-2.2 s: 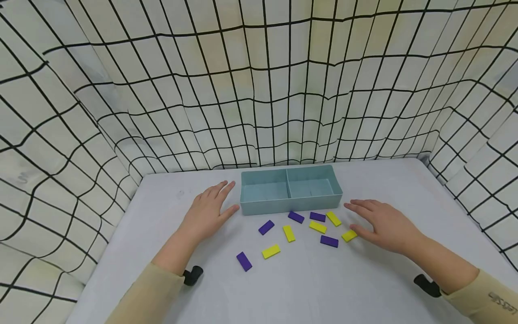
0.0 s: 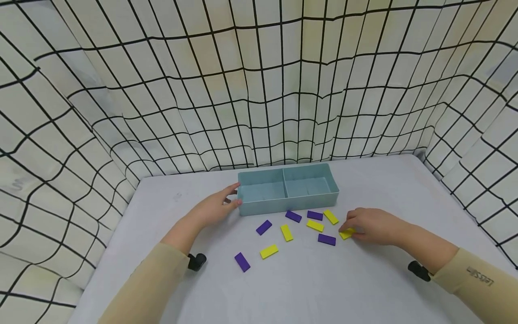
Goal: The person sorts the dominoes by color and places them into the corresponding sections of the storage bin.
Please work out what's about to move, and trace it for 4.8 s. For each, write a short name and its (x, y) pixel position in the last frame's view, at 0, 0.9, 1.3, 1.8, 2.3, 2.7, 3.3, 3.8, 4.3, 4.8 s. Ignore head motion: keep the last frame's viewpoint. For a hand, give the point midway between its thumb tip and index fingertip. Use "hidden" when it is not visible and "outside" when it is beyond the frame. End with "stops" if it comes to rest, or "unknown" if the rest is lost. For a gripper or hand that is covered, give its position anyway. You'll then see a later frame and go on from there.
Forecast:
yellow domino: (346, 234) (352, 228) (353, 222) (342, 210) (315, 194) (292, 187) (269, 186) (259, 193) stops
right hand: (335, 235) (339, 230) (340, 223) (330, 211) (303, 195) (279, 188) (258, 188) (249, 193) (246, 196) (243, 193)

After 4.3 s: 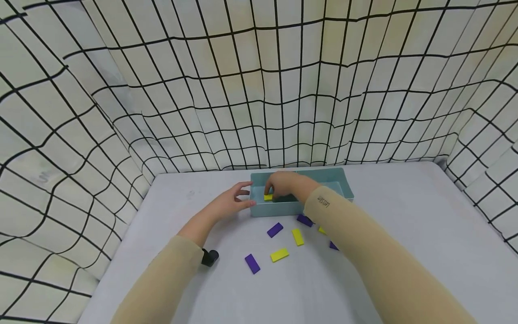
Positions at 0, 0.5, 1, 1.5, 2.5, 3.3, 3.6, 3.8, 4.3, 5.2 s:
yellow domino: (345, 224) (345, 224) (345, 224) (345, 224) (345, 224) (345, 224) (344, 222) (344, 221) (349, 221) (337, 205)
right hand: (258, 197) (255, 194) (257, 189) (274, 198) (325, 227) (330, 225) (329, 225) (330, 224) (336, 220) (326, 207)

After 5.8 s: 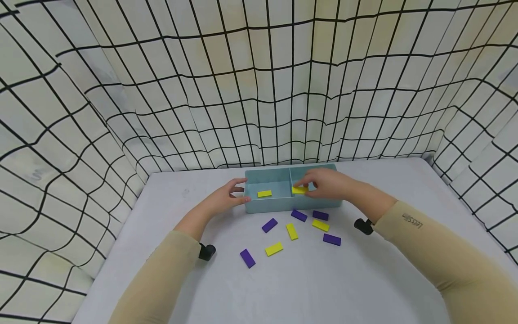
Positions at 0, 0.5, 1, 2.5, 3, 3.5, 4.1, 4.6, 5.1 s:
yellow domino: (299, 190) (279, 187) (278, 190) (282, 192) stops
right hand: (289, 192) (268, 188) (269, 189) (267, 186) (279, 186) (300, 204) (310, 223) (306, 226) (306, 224)

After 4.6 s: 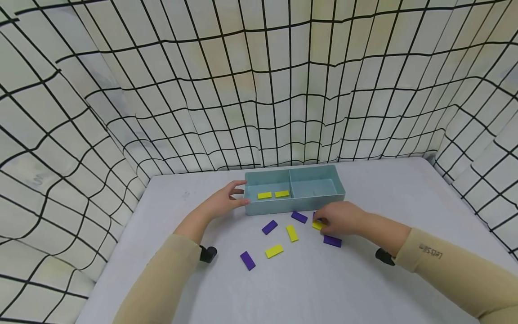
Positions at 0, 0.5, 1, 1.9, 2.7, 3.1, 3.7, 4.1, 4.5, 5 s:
yellow domino: (320, 227) (319, 224) (316, 213) (285, 188) (280, 186) stops
right hand: (306, 228) (306, 226) (303, 216) (274, 190) (268, 187) (267, 187) (267, 186) (265, 186) (267, 186) (277, 196)

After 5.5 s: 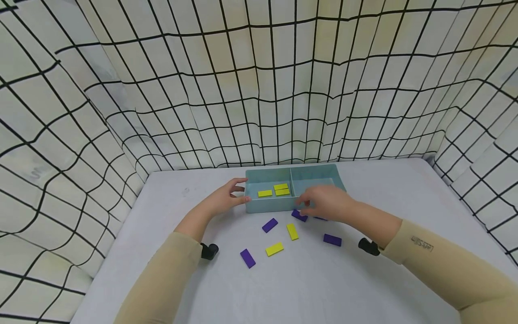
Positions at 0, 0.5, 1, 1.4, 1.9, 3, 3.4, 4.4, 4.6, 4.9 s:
yellow domino: (292, 231) (292, 231) (292, 231) (293, 231) (293, 231) (293, 208) (291, 196) (269, 182) stops
right hand: (289, 211) (285, 225) (278, 232) (278, 234) (280, 233) (279, 211) (278, 198) (259, 185) stops

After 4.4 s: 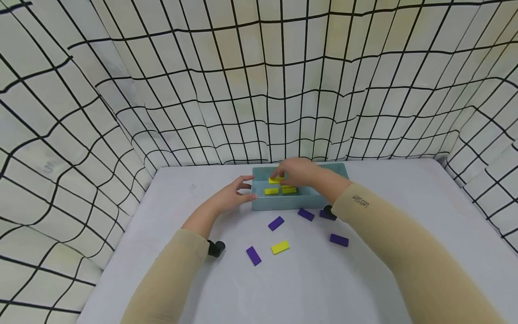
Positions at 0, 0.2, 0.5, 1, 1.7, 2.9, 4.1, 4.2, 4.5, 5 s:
right hand: (266, 183) (263, 184) (263, 184) (261, 184) (261, 185) (285, 215) (269, 248) stops

